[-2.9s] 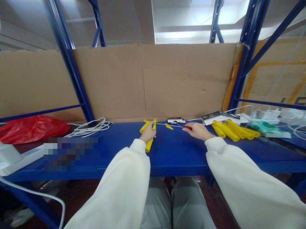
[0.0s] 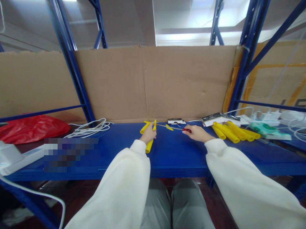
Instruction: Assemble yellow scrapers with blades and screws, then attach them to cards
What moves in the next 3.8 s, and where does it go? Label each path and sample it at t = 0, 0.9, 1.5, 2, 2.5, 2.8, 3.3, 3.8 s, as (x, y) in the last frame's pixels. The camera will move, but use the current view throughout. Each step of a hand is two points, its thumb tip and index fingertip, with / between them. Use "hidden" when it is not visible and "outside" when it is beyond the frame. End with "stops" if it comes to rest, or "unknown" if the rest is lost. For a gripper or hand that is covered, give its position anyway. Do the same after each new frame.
red-handled screwdriver: (183, 130) (182, 130) (183, 131) (183, 131) (184, 131) (187, 131) (188, 132) (192, 132)
left hand: (155, 130)/(155, 125) (156, 130)/(155, 124) (155, 130)/(156, 124) (156, 131)/(156, 124) (159, 131)/(156, 125) (160, 133)/(156, 126) stops
right hand: (183, 131)/(183, 132) (183, 133)/(184, 132) (182, 134)/(185, 132) (183, 132)/(185, 134) (184, 132)/(186, 134) (187, 132)/(187, 133) (188, 132)/(189, 132) (193, 132)/(194, 133)

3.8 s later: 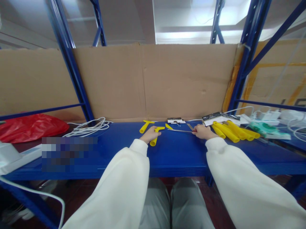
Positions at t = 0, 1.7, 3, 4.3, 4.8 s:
yellow scraper: (155, 137) (156, 137) (156, 135) (148, 130) (155, 130)
black and white packaging card: (175, 120) (176, 116) (164, 120) (161, 128) (159, 127)
left hand: (161, 133)/(158, 127) (157, 129)/(157, 124) (153, 127)/(152, 123) (148, 123)/(148, 121) unknown
right hand: (193, 131)/(193, 133) (180, 118)/(180, 115) (170, 122)/(171, 123) (167, 125)/(169, 126) (165, 127)/(166, 128)

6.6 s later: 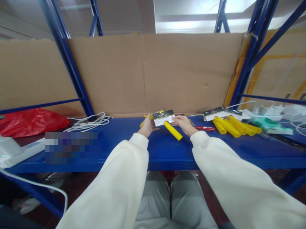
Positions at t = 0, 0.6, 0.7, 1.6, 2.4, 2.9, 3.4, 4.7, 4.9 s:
yellow scraper: (169, 127) (170, 128) (171, 128) (165, 125) (166, 127) (173, 133) (173, 132) (226, 124) (227, 123)
black and white packaging card: (164, 118) (164, 118) (164, 118) (155, 118) (156, 120) (159, 124) (160, 124) (220, 111) (221, 111)
left hand: (149, 113)/(158, 115) (154, 113)/(155, 113) (158, 116)/(157, 114) (150, 119)/(150, 114) (149, 120)/(147, 115) (154, 122)/(153, 119) (156, 119)/(155, 117) (156, 121)/(156, 118) (156, 121)/(156, 119)
right hand: (171, 118)/(170, 119) (171, 118)/(171, 118) (171, 118)/(171, 118) (165, 126)/(165, 119) (166, 130)/(163, 120) (167, 132)/(160, 126) (167, 130)/(160, 123) (223, 118)/(220, 116) unknown

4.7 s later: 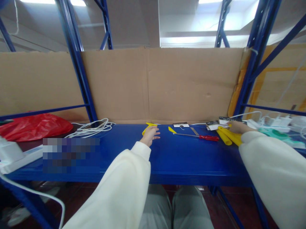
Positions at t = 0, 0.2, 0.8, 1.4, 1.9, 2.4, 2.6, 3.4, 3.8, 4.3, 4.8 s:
red-handled screwdriver: (198, 137) (198, 137) (198, 137) (195, 138) (180, 139) stops
black and white packaging card: (224, 120) (226, 120) (230, 120) stops
yellow scraper: (147, 128) (147, 128) (149, 130) (150, 130) (150, 131) (151, 131) (150, 131) (149, 134) (149, 134) (153, 133) (156, 136)
left hand: (159, 129)/(159, 126) (159, 129)/(159, 127) (148, 134)/(149, 129) (149, 134)/(150, 130) (149, 133)/(149, 130) (149, 134)/(149, 130) (148, 134)/(148, 130) (148, 134)/(148, 130) (149, 134)/(150, 131) (154, 133)/(153, 130) (162, 135)/(160, 133)

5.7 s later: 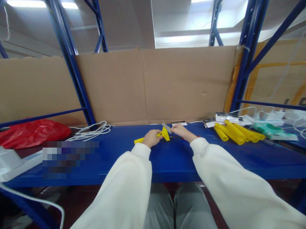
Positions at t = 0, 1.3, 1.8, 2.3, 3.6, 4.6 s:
metal scraper blade: (167, 127) (169, 130) (169, 131) (170, 132) (170, 130) (175, 134)
left hand: (161, 137)/(162, 132) (163, 135)/(163, 130) (163, 135)/(164, 131) (164, 136)/(164, 132) (164, 135)/(166, 127) (166, 135)/(174, 132)
right hand: (170, 130)/(171, 133) (170, 137)/(171, 136) (168, 136)/(170, 136) (167, 135)/(171, 137) (166, 134)/(172, 136) (170, 127)/(175, 131)

